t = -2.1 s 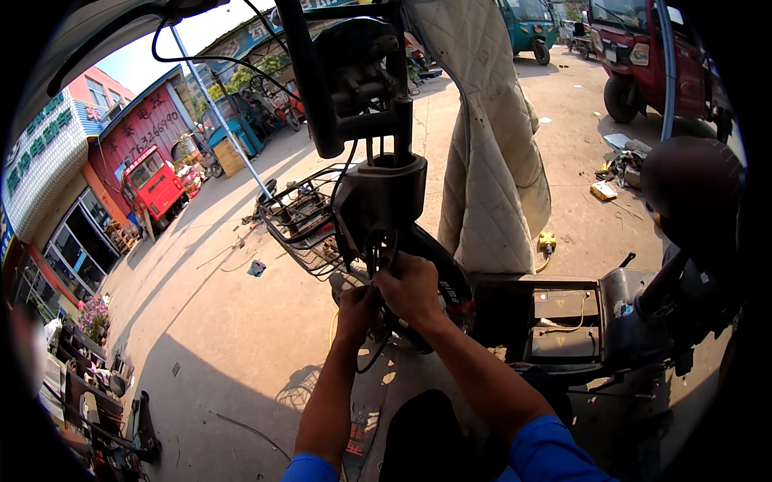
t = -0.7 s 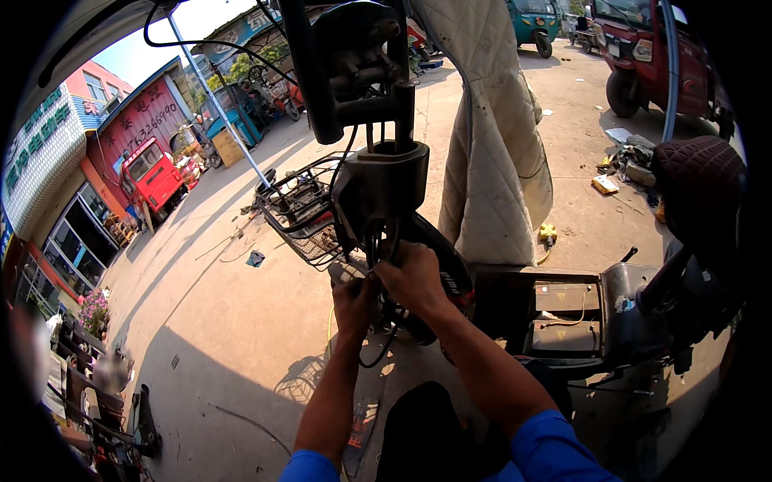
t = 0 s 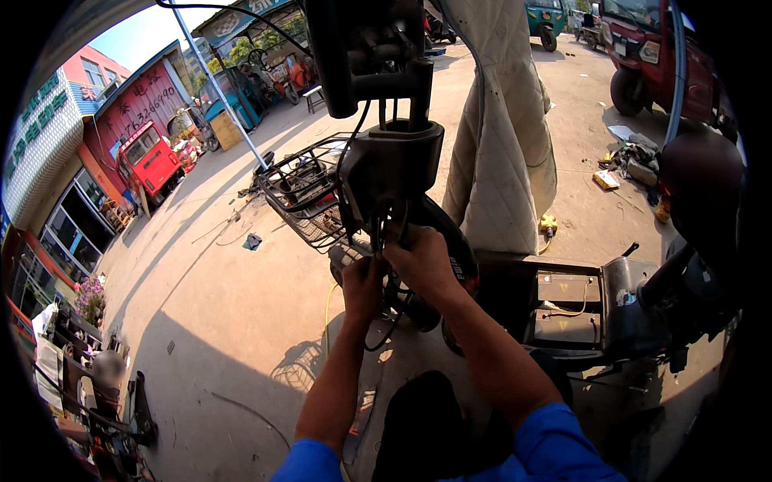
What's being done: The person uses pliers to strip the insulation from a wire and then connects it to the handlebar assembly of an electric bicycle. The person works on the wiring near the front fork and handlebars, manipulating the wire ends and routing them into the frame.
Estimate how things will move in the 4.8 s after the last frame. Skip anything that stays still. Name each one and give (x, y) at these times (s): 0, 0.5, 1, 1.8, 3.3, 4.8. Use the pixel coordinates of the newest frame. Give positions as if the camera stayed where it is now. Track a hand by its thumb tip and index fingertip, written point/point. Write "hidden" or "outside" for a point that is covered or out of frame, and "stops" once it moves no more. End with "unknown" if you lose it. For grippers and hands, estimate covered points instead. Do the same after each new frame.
black looped cable: (386, 334) (381, 333) (383, 347) (380, 354) (393, 333) (372, 331)
left hand: (379, 254)/(386, 264) (370, 262)/(378, 277) (375, 282)/(376, 292) (371, 287)/(376, 297) (369, 253)/(373, 275) (357, 249)/(363, 258)
right hand: (390, 245)/(392, 246) (385, 255)/(383, 245) (388, 262)/(391, 255) (380, 252)/(386, 263) (380, 242)/(384, 247) (388, 235)/(398, 243)

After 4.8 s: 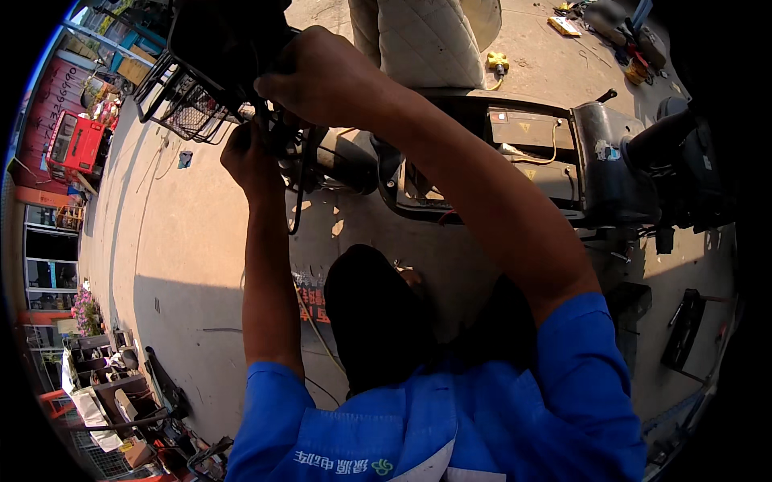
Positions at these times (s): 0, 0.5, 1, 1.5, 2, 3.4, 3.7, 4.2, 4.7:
black looped cable: (298, 211) (280, 191) (301, 185) (297, 181) (243, 177) (210, 179) (205, 177) (199, 165) (227, 185)
thin metal tool: hidden hidden hidden hidden hidden (529, 376) (527, 381) (498, 405) hidden
left hand: (253, 121)/(264, 128) (252, 112)/(256, 109) (260, 91)/(270, 98) (256, 92)/(263, 96) (243, 103)/(247, 105) (226, 114)/(223, 102) (230, 121)/(224, 101) (226, 118)/(223, 100) (233, 108)/(245, 122)
right hand: (265, 91)/(287, 96) (443, 184)/(459, 187) (511, 239)/(515, 235) (592, 212)/(590, 211) (645, 285)/(640, 286) (533, 373)/(529, 378) (531, 378)/(527, 382) (498, 403)/(497, 408) (498, 398)/(498, 405)

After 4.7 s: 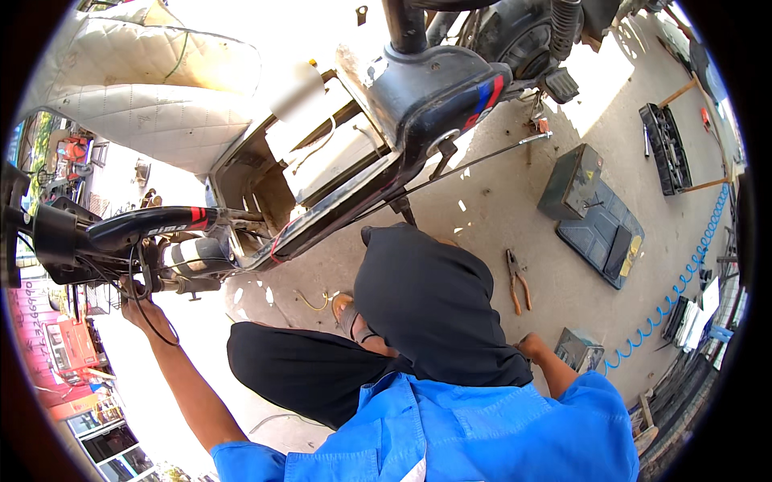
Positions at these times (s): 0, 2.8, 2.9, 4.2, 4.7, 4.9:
black looped cable: (154, 328) (133, 326) (128, 321) hidden (136, 343) (131, 330)
right hand: (513, 346)/(518, 353) (510, 362)/(516, 362) (502, 370)/(509, 373) (467, 320)/(475, 323) (486, 325)/(490, 329) (515, 347)/(516, 351)

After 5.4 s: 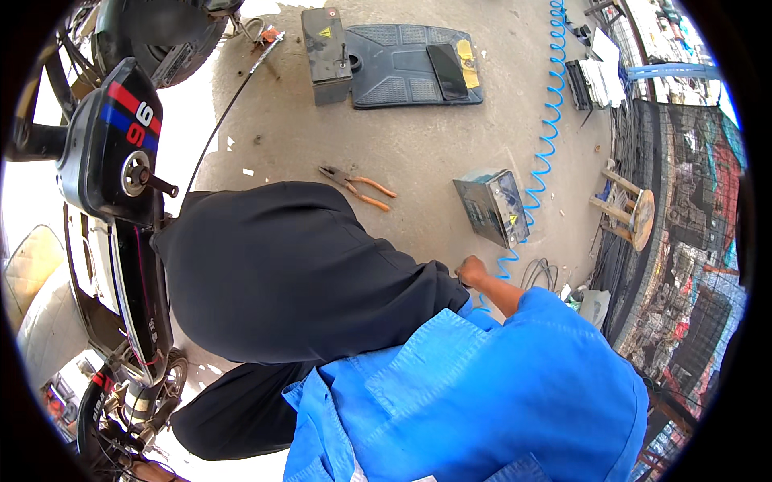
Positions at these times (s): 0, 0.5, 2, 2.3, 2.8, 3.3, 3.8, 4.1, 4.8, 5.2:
black looped cable: hidden hidden (163, 463) (166, 468) outside outside outside (174, 477) (178, 471) (176, 471)
thin metal tool: hidden hidden (303, 79) (87, 270) hidden hidden hidden hidden (199, 240) (212, 294)
left hand: (123, 446)/(118, 444) (116, 436)/(116, 435) (125, 448)/(125, 442) (128, 450)/(127, 445) (131, 462)/(136, 456) (136, 462)/(141, 458) (137, 459)/(145, 455) (140, 456)/(146, 452) (148, 454)/(153, 450) (149, 457)/(154, 450)
right hand: (458, 268)/(463, 275) (457, 281)/(462, 289) (279, 69)/(288, 80) (86, 274)/(89, 240) (208, 298)/(204, 265) (200, 310)/(195, 297) (247, 289)/(250, 285) (263, 295)/(269, 287) (206, 256)/(210, 250) (212, 299)/(216, 292)

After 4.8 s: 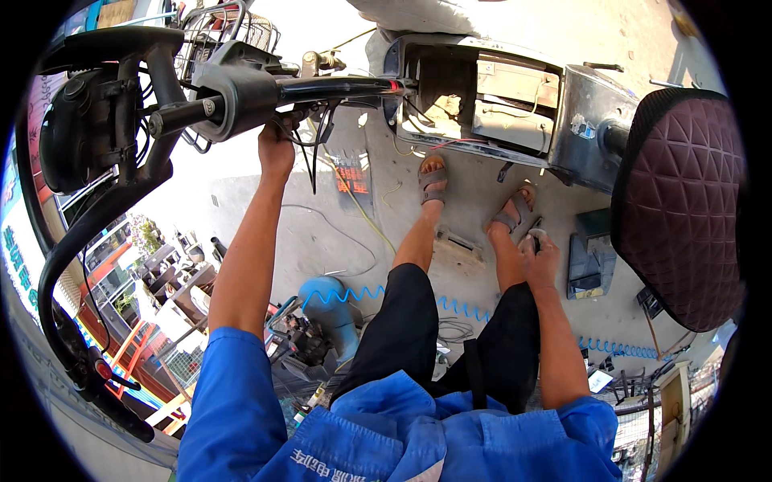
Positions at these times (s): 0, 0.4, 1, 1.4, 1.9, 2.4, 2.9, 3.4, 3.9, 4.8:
black looped cable: (312, 175) (314, 175) (312, 175) (312, 175) (312, 175) (312, 175) (312, 175) (312, 175) (312, 175) (333, 131)
thin metal tool: (534, 229) (500, 218) (473, 211) hidden hidden hidden hidden (470, 187) (445, 186) (373, 187)
left hand: (287, 119)/(293, 120) (289, 125)/(295, 123) (327, 168)/(326, 169) (336, 164)/(331, 164) (323, 161)/(317, 161) (319, 160)/(315, 157) (320, 156)/(315, 157) (309, 176)/(310, 171) (302, 240)/(301, 235) (320, 198)/(300, 187)
right hand: (528, 238)/(529, 234) (500, 221)/(501, 219) (480, 207)/(485, 196) (482, 225)/(486, 214) (474, 200)/(485, 188) (489, 185)/(498, 172) (486, 190)/(497, 175) (468, 190)/(473, 175) (356, 228)/(332, 225) (384, 197)/(381, 197)

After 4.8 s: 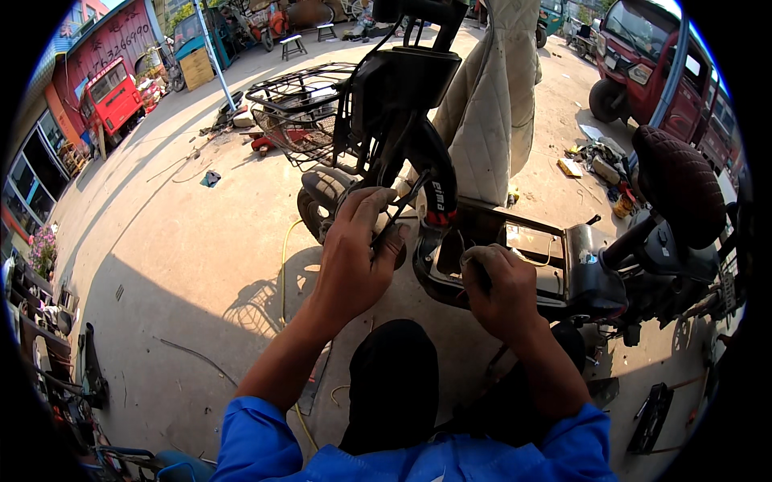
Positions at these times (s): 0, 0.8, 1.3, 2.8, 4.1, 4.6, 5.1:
black looped cable: (398, 214) (403, 206) (411, 201) (399, 206) (407, 174) (403, 182) (413, 190)
thin metal tool: (463, 245) (482, 228) (482, 227) (476, 229) (470, 231) (472, 228) (466, 230)
left hand: (399, 230)/(390, 197) (388, 192)/(384, 179) (410, 205)/(402, 188) (380, 209)/(379, 196) (420, 183)/(414, 169) (411, 210)/(412, 195) (410, 219)/(413, 200)
right hand: (467, 267)/(469, 259) (487, 246)/(495, 251) (489, 246)/(495, 249) (484, 248)/(490, 251) (480, 243)/(485, 246) stops

